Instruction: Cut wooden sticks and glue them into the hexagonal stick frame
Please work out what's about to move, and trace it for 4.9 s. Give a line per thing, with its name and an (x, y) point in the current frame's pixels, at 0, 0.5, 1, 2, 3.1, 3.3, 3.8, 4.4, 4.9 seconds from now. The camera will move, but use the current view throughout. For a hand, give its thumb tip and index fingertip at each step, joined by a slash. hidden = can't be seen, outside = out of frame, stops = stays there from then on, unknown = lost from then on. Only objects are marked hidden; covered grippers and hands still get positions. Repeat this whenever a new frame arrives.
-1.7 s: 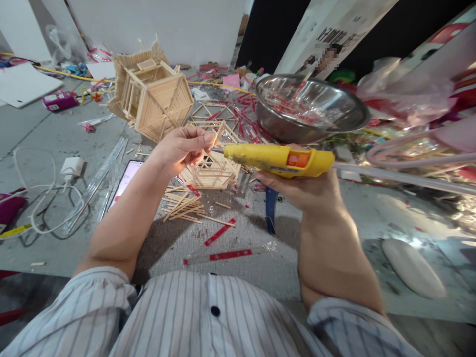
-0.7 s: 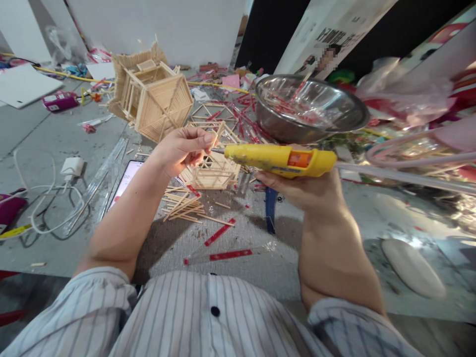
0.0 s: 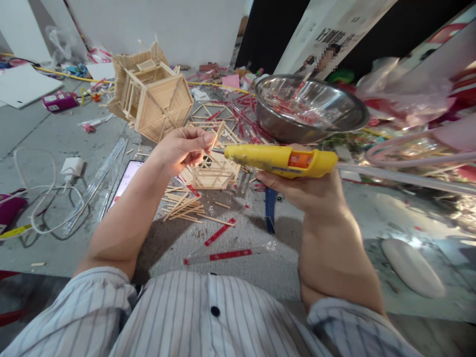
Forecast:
yellow hot glue gun: (281, 160) (283, 159) (285, 158) (290, 155) (294, 152) (304, 149) (296, 153) (293, 153) (313, 145)
short wooden stick: (213, 142) (214, 142) (215, 142) (215, 141) (216, 143) (213, 145) (215, 144) (215, 145) (207, 150)
left hand: (221, 137)/(206, 148) (220, 138)/(208, 148) (220, 140)/(209, 147) (221, 142)/(207, 149) (220, 148)/(205, 154) (220, 146)/(202, 153) (218, 146)/(206, 153) (219, 147)/(204, 152) (209, 154)/(202, 158)
right hand: (255, 175)/(276, 156) (254, 176)/(271, 158) (256, 176)/(272, 158) (262, 172)/(279, 152) (263, 170)/(282, 147) (268, 168)/(288, 148) (263, 172)/(277, 155) (262, 172)/(275, 156) (274, 162)/(293, 145)

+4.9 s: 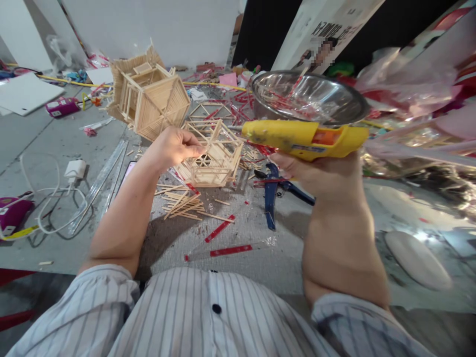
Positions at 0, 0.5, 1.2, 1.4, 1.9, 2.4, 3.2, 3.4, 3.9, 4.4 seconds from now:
yellow hot glue gun: (305, 139) (307, 140) (308, 141) (309, 141) (311, 141) (312, 140) stops
short wooden stick: (204, 149) (204, 160) stops
left hand: (206, 153)/(199, 156) (202, 165)/(199, 167) (201, 166)/(198, 168) (201, 166)/(198, 169) (200, 166)/(197, 169) (200, 166)/(198, 169) (200, 165)/(196, 167) (200, 166)/(197, 168) (200, 166)/(197, 169) (201, 161)/(193, 165)

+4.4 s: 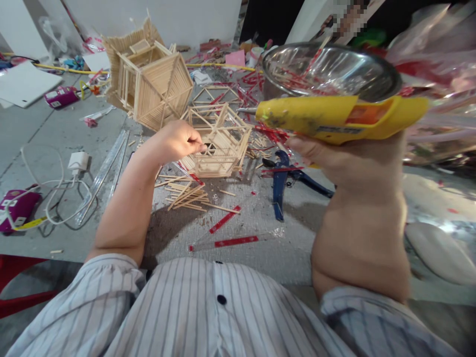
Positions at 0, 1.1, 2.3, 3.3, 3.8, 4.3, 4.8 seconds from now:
yellow hot glue gun: (338, 118) hidden outside outside outside outside outside
left hand: (204, 149)/(196, 154) (209, 152)/(207, 149) (232, 191)/(230, 192) (238, 180)/(238, 179) (255, 157)/(255, 159) unknown

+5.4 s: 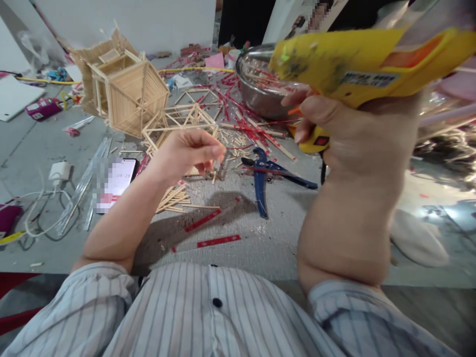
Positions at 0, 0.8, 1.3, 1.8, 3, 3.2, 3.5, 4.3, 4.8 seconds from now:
yellow hot glue gun: (364, 67) (283, 115) (268, 125) (265, 128) (269, 126) (270, 125) (270, 125) (275, 122) (277, 119)
short wooden stick: (222, 157) (187, 117) (192, 126) (193, 128) (196, 131) (196, 130) (197, 131) (196, 134) (197, 138)
left hand: (225, 151)/(218, 157) (195, 124)/(188, 130) (195, 118)/(189, 133) (195, 122)/(191, 133) (195, 127)/(193, 134) (195, 127)/(190, 134) (196, 128)/(190, 136) (198, 130)/(189, 140) (202, 135)/(190, 141)
right hand: (297, 105)/(314, 97) (246, 141)/(261, 130) (237, 152)/(250, 134) (235, 153)/(254, 129) unknown

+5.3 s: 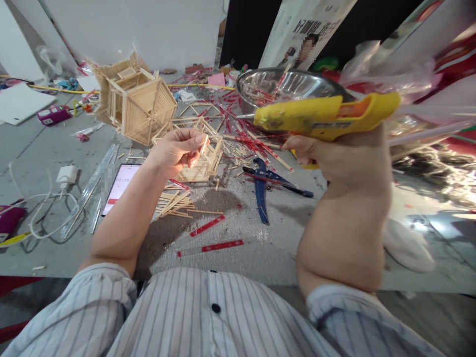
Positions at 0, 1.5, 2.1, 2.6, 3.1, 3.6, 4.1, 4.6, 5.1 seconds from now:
yellow hot glue gun: (326, 117) (332, 187) stops
short wooden stick: (204, 144) (204, 142) (212, 142) (217, 143) (221, 142) (215, 146) (215, 156) (212, 152) (209, 157)
left hand: (208, 139)/(196, 148) (210, 134)/(201, 143) (217, 128)/(207, 139) (221, 133)/(213, 142) (225, 142)/(216, 147) (210, 146)/(213, 140) (214, 157)/(207, 159) (197, 159)/(193, 158) (205, 159)/(199, 159)
right hand: (280, 142)/(299, 128) (338, 161)/(353, 172) (207, 156)/(217, 145) (213, 151)/(220, 148) (217, 152)/(221, 150) (216, 158)/(219, 156) (218, 164)/(215, 166) (217, 156)/(217, 153) (215, 161)/(213, 158)

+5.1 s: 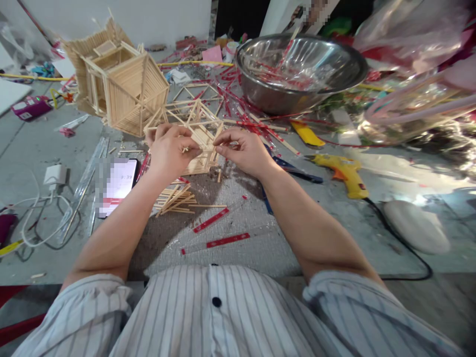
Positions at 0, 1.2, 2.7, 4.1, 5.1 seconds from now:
right hand: (215, 151)/(212, 148) (211, 152)/(208, 153) (212, 152)/(206, 153) (211, 152)/(206, 153) (223, 135)/(219, 134)

